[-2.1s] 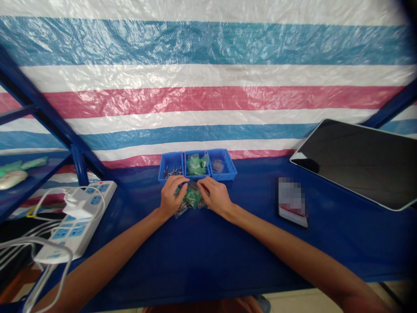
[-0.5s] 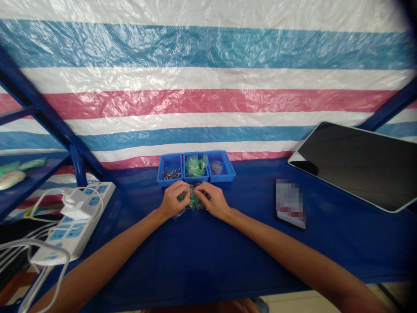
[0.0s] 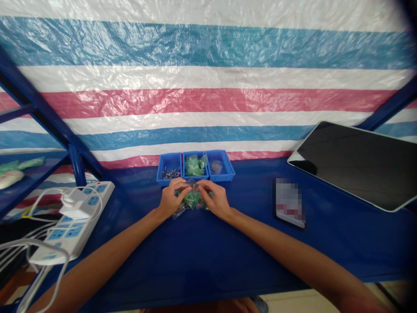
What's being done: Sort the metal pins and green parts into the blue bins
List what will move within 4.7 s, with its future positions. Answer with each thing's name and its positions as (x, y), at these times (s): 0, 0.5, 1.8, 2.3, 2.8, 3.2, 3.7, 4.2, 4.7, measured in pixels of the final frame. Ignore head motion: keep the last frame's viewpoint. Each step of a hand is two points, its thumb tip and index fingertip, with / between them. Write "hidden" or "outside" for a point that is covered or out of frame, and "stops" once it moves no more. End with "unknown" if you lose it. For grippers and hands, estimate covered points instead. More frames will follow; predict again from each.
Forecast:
small clear plastic bag: (194, 187) (191, 184) (195, 188) (193, 187) (193, 187) (193, 187) (192, 186) (215, 166) (217, 165)
left hand: (189, 190)/(188, 185) (189, 190)/(189, 188) (192, 195)/(194, 193) (191, 191)/(191, 189) (189, 189)/(190, 188) (187, 188)/(188, 187) (188, 190)/(188, 186) (186, 188)/(187, 183) (186, 189)/(189, 186)
right hand: (201, 190)/(196, 185) (198, 192)/(191, 187) (198, 192)/(197, 193) (197, 192)/(194, 187) (197, 192)/(195, 186) (197, 192)/(196, 193) (196, 190)/(196, 192) (207, 173)/(207, 167) (199, 193)/(206, 191)

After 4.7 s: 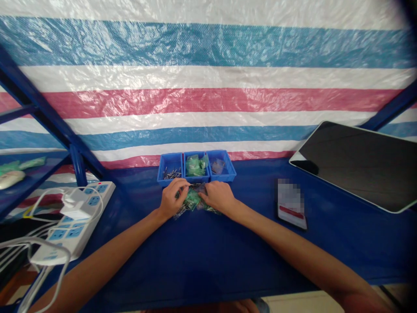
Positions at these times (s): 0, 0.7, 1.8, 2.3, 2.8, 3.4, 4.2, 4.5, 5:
small clear plastic bag: (203, 190) (196, 186) (195, 185) (195, 186) (197, 183) (195, 185) stops
left hand: (187, 189)/(190, 187) (189, 188)/(186, 175) (192, 192)/(192, 185) (192, 191)/(192, 191) (192, 191)/(192, 190) (189, 189)/(190, 183) (189, 191)/(192, 187) (191, 192)/(191, 190) (188, 189)/(187, 181)
right hand: (200, 194)/(207, 192) (203, 185)/(199, 186) (198, 190)/(197, 191) (198, 191)/(197, 192) (206, 187)/(201, 175) (200, 189)/(198, 191) (198, 191)/(197, 193) stops

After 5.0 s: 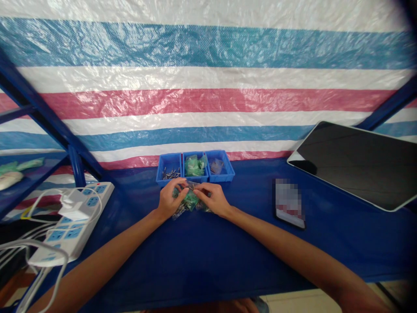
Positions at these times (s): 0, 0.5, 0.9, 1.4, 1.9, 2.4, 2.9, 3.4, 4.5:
small clear plastic bag: (192, 186) (220, 159) (219, 162) (217, 166) stops
small bag of green parts: hidden (212, 204) (212, 204) (213, 206) (193, 188) stops
left hand: (187, 189)/(186, 181) (183, 187)/(185, 182) (184, 188)/(186, 184) (184, 188)/(187, 186) (190, 191)/(190, 186) (187, 190)/(186, 183) (189, 192)/(190, 187) (191, 191)/(190, 189) (190, 190)/(188, 193)
right hand: (195, 192)/(194, 194) (218, 163)/(218, 160) (215, 165)/(214, 161) (206, 199)/(208, 194) (198, 183)/(201, 184) (199, 188)/(200, 194) (206, 187)/(198, 181) (199, 189)/(199, 189) (197, 191)/(199, 193)

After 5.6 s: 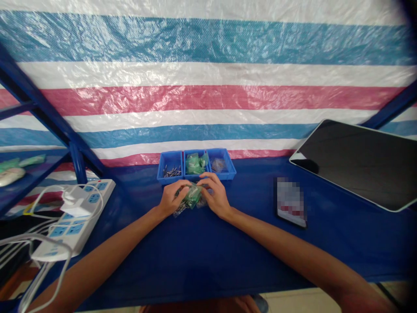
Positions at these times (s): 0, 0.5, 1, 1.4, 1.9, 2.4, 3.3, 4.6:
small bag of green parts: (195, 190) (193, 185) (193, 185) (192, 184) (197, 163) stops
small clear plastic bag: hidden hidden hidden hidden (207, 193) (207, 193) (202, 191) (193, 185)
left hand: (188, 190)/(191, 187) (191, 191)/(190, 195) (190, 190)/(190, 192) (189, 188)/(189, 182) (184, 184)/(186, 179) (183, 185)/(186, 182) (184, 184)/(188, 186) (190, 189)/(191, 188)
right hand: (201, 187)/(197, 187) (199, 188)/(199, 188) (197, 190)/(197, 191) (198, 188)/(197, 186) (202, 164)/(200, 164) (201, 166)/(199, 170) (202, 196)/(205, 191) (198, 186)/(197, 184)

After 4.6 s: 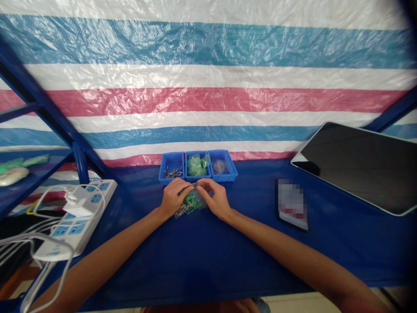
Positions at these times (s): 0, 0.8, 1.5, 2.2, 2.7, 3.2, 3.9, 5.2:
left hand: (192, 190)/(193, 189) (187, 188)/(193, 186) (191, 189)/(193, 185) (192, 190)/(191, 182) (193, 191)/(195, 190) (195, 193)/(196, 192) (190, 189)/(190, 192) (187, 187)/(189, 180)

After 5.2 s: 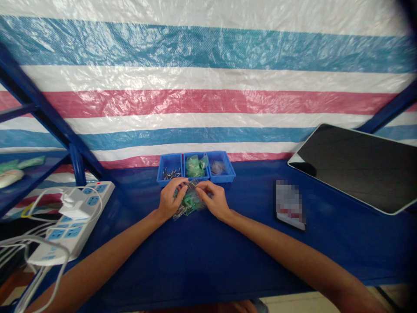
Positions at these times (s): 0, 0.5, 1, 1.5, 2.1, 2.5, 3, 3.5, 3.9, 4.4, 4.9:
small clear plastic bag: (194, 184) (217, 165) stops
small clear plastic bag: hidden (208, 200) (202, 198) (193, 187) (193, 184) (195, 183) (194, 187) stops
left hand: (185, 188)/(187, 182) (185, 188)/(187, 183) (186, 189)/(190, 187) (188, 189)/(190, 180) (188, 189)/(188, 182) (191, 193)/(190, 180) (189, 191)/(193, 186) (189, 192)/(193, 186) (190, 192)/(194, 186) (191, 193)/(193, 190) (190, 192)/(191, 191)
right hand: (199, 190)/(197, 189) (205, 173)/(205, 172) (199, 201)/(201, 199) (199, 188)/(197, 190) (196, 192)/(196, 192) (199, 189)/(203, 181) (199, 191)/(197, 188) stops

